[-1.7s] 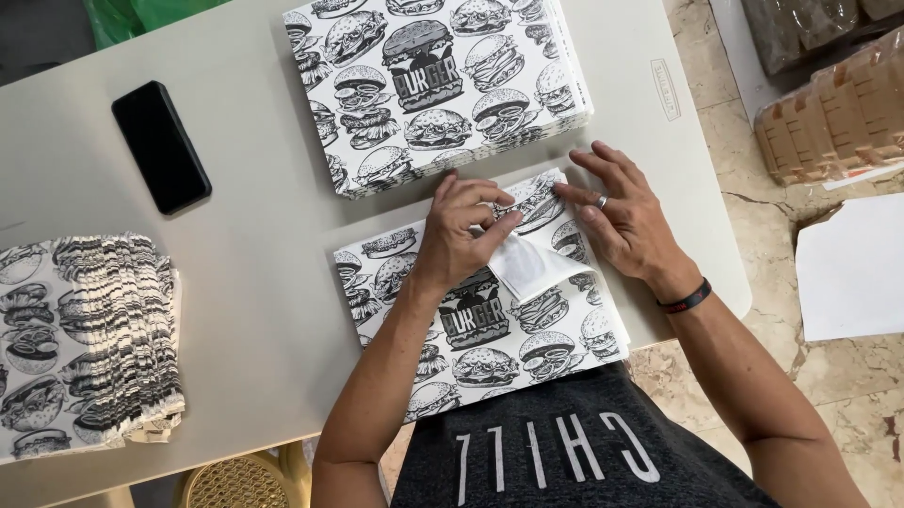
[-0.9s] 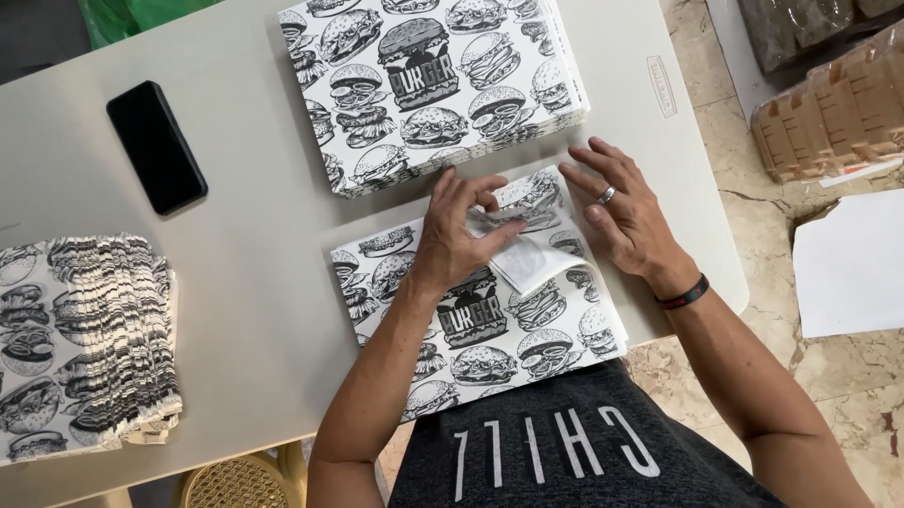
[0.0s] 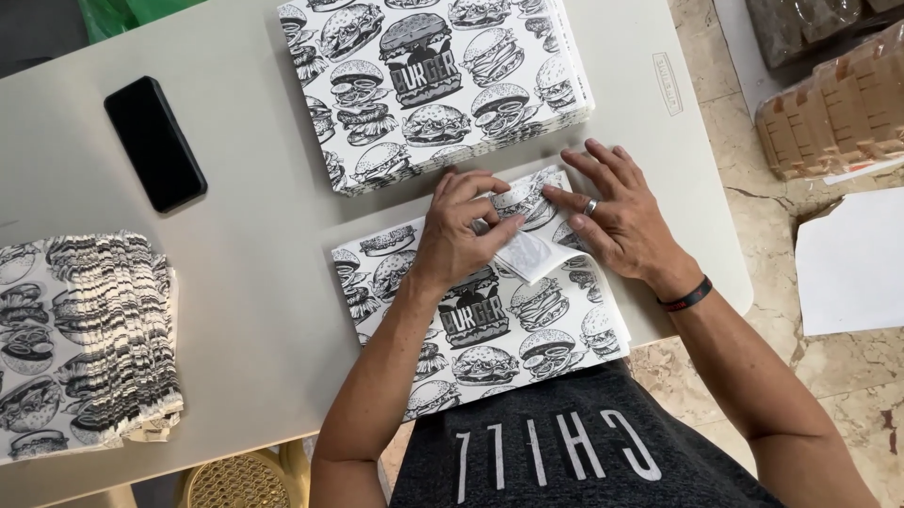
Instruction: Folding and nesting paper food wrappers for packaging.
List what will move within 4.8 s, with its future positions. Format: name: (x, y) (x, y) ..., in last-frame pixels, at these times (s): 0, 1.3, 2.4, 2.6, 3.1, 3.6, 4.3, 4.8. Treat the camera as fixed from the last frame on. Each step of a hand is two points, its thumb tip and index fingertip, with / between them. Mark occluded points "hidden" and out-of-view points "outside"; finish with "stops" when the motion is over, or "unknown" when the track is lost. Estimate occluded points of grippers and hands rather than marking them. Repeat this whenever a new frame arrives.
left hand: (519, 220)/(496, 232) (521, 218)/(511, 195) (521, 217)/(515, 193) (503, 204)/(504, 219) (521, 224)/(496, 233) (518, 222)/(511, 208) (521, 220)/(490, 238) (520, 219)/(517, 200)
right hand: (568, 220)/(544, 190) (575, 219)/(552, 180) (560, 229)/(562, 234) (582, 230)/(561, 230) (570, 209)/(552, 183) (586, 206)/(553, 173) (587, 194)/(555, 178) (578, 200)/(552, 180)

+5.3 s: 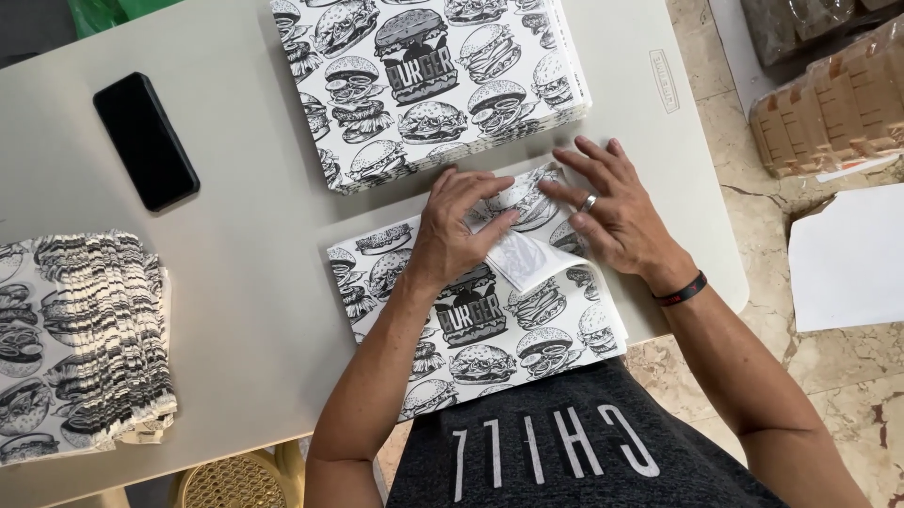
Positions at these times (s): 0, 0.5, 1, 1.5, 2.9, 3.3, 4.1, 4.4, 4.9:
left hand: (515, 216)/(513, 183) (518, 212)/(497, 236) (517, 215)/(496, 215) (516, 211)/(493, 234) (515, 204)/(489, 229) (508, 205)/(493, 220) (513, 206)/(493, 217) (505, 201)/(492, 232) (512, 200)/(494, 228)
right hand: (567, 217)/(539, 184) (576, 198)/(548, 176) (566, 213)/(541, 180) (577, 198)/(549, 176) (559, 213)/(536, 186) (586, 199)/(553, 170) (576, 210)/(545, 176) (586, 197)/(553, 173) (563, 210)/(539, 186)

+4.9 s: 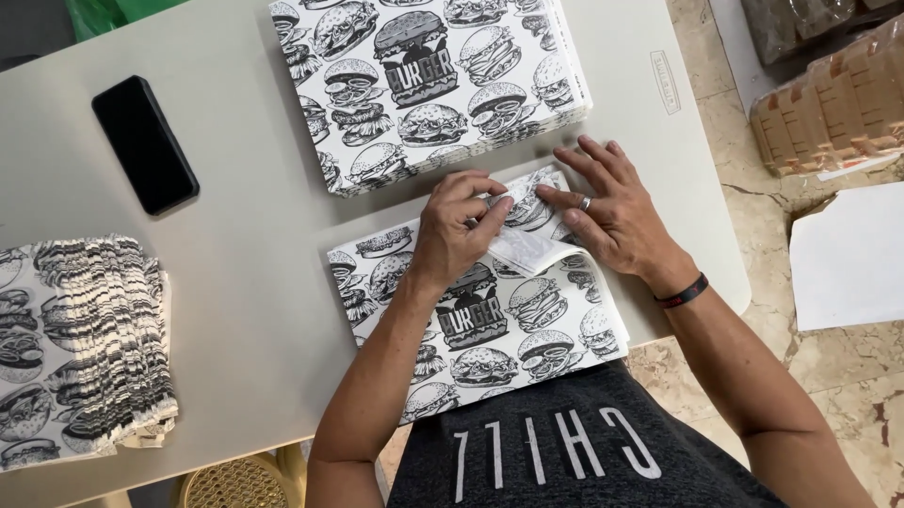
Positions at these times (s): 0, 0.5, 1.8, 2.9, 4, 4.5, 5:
right hand: (563, 213)/(539, 189) (587, 198)/(555, 176) (573, 203)/(546, 183) (571, 204)/(544, 184) (569, 206)/(545, 187) (595, 200)/(559, 166) (574, 203)/(546, 183)

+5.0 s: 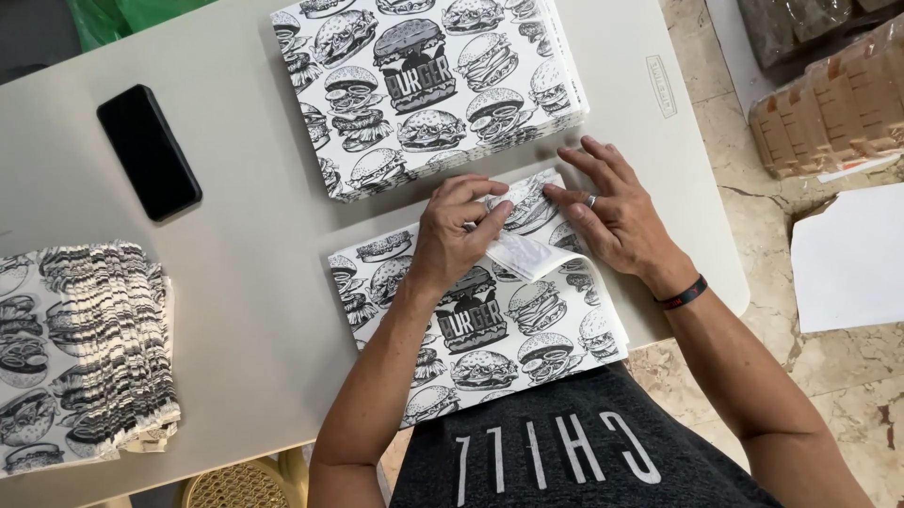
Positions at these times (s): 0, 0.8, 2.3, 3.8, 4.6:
right hand: (571, 206)/(543, 187) (585, 199)/(551, 184) (567, 212)/(540, 190) (589, 197)/(555, 169) (574, 211)/(542, 180)

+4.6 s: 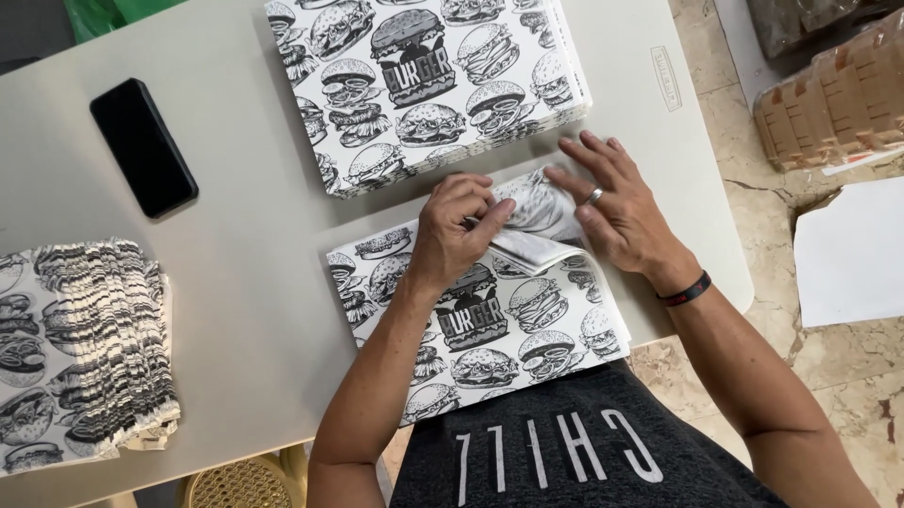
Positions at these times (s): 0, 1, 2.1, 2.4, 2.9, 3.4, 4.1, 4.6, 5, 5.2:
left hand: (510, 206)/(491, 230) (508, 209)/(487, 229) (505, 203)/(489, 237) (508, 200)/(489, 233) (513, 206)/(494, 215) (509, 201)/(491, 232) (509, 205)/(487, 234) (510, 206)/(487, 234) (510, 212)/(510, 190) (508, 207)/(508, 186)
right hand: (574, 208)/(542, 177) (590, 202)/(550, 181) (593, 195)/(554, 176) (574, 200)/(544, 181) (591, 196)/(555, 170) (581, 195)/(548, 181) (584, 205)/(550, 170) (552, 212)/(555, 217) (550, 219)/(558, 228) (553, 233)/(547, 248)

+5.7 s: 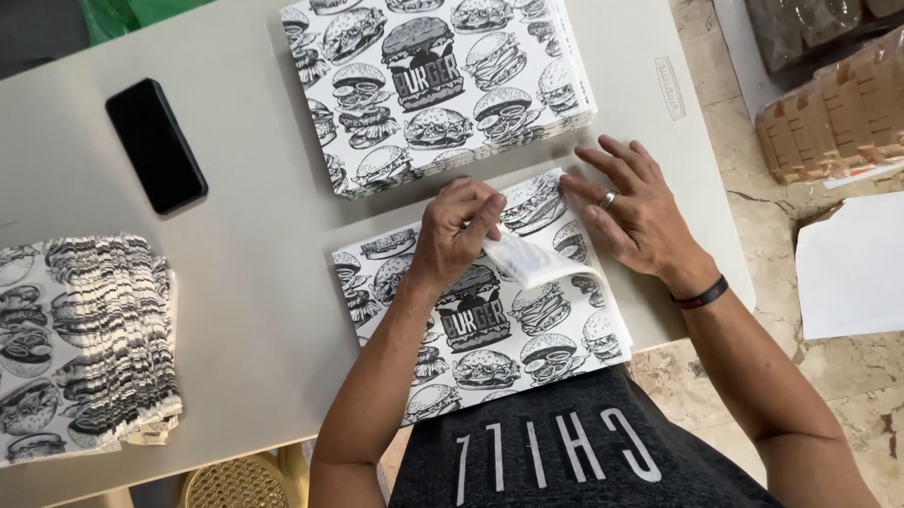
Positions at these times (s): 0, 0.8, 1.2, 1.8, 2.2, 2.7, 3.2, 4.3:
left hand: (503, 202)/(500, 237) (516, 208)/(495, 238) (516, 210)/(490, 237) (514, 206)/(496, 237) (513, 209)/(495, 216) (511, 204)/(496, 238) (512, 208)/(493, 235) (515, 210)/(495, 222)
right hand: (582, 209)/(564, 182) (573, 217)/(537, 191) (601, 196)/(562, 175) (575, 202)/(550, 187) (585, 210)/(550, 183) (579, 200)/(551, 183) (592, 202)/(555, 178) (584, 209)/(551, 172)

